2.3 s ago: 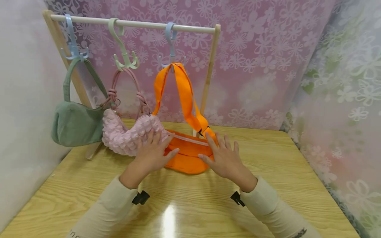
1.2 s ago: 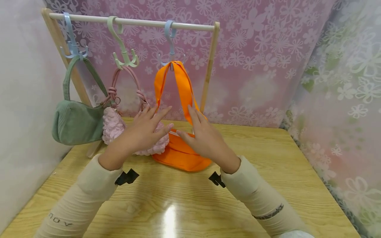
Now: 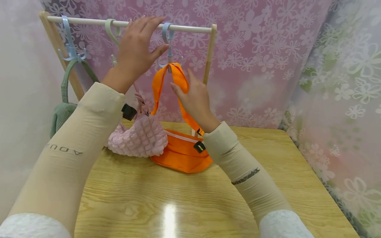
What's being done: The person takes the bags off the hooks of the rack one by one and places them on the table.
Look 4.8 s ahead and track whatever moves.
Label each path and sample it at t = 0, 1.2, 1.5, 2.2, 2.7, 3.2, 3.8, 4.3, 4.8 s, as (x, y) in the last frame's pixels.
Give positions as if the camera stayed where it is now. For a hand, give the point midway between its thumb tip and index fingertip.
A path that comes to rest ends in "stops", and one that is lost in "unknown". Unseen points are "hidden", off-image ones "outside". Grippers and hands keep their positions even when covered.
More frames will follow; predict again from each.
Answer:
right hand: (184, 76) (183, 79) (183, 81) (185, 84) (186, 81) (186, 77) (184, 67) (186, 60) (188, 54)

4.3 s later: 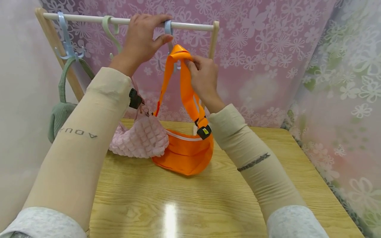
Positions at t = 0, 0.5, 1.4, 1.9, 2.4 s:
orange waist bag: (184, 153) (183, 153) (189, 150) (196, 150) (210, 153)
right hand: (189, 58) (191, 52) (219, 33) (243, 24) (265, 19)

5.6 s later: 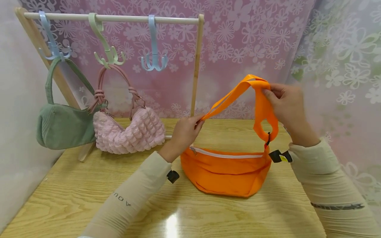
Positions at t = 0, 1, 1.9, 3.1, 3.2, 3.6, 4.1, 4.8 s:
orange waist bag: (225, 172) (222, 173) (220, 174) stops
left hand: (210, 120) (206, 129) (204, 137) (204, 136) (204, 136) (202, 134) (189, 136) (137, 115)
right hand: (265, 88) (249, 115) (237, 130) (230, 122) (228, 120) (216, 122) (202, 131) (166, 135)

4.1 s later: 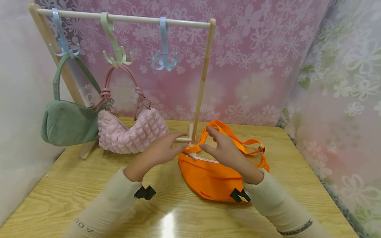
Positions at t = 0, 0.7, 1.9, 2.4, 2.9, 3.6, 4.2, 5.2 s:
left hand: (193, 139) (143, 116) (99, 30) (102, 17) (111, 20) (114, 19) stops
right hand: (207, 135) (171, 138) (139, 83) (142, 77) (138, 82) (140, 89) (142, 83) (137, 70)

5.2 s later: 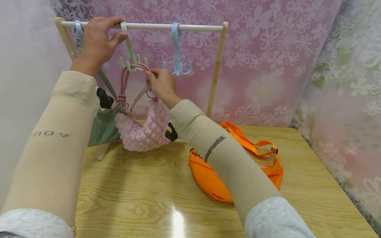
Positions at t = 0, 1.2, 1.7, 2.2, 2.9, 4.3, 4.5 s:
pink quilted handbag: (144, 132) (143, 128) (151, 139) (161, 153) (171, 170) (188, 175) (188, 176)
left hand: (129, 27) (130, 27) (130, 27) (131, 26) (125, 29) (166, 140) (164, 142)
right hand: (150, 74) (149, 61) (158, 68) (170, 86) (188, 104) (214, 112) (216, 115)

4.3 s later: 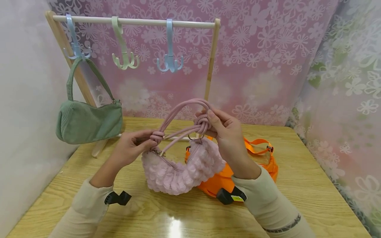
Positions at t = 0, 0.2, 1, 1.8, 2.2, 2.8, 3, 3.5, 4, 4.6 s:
pink quilted handbag: (183, 172) (183, 173) (177, 182) (178, 175) (178, 169) (179, 171) stops
left hand: (162, 137) (160, 139) (150, 134) (162, 124) (162, 125) (163, 135) (163, 137) stops
right hand: (210, 109) (211, 112) (217, 119) (208, 117) (204, 122) (203, 133) (203, 135) stops

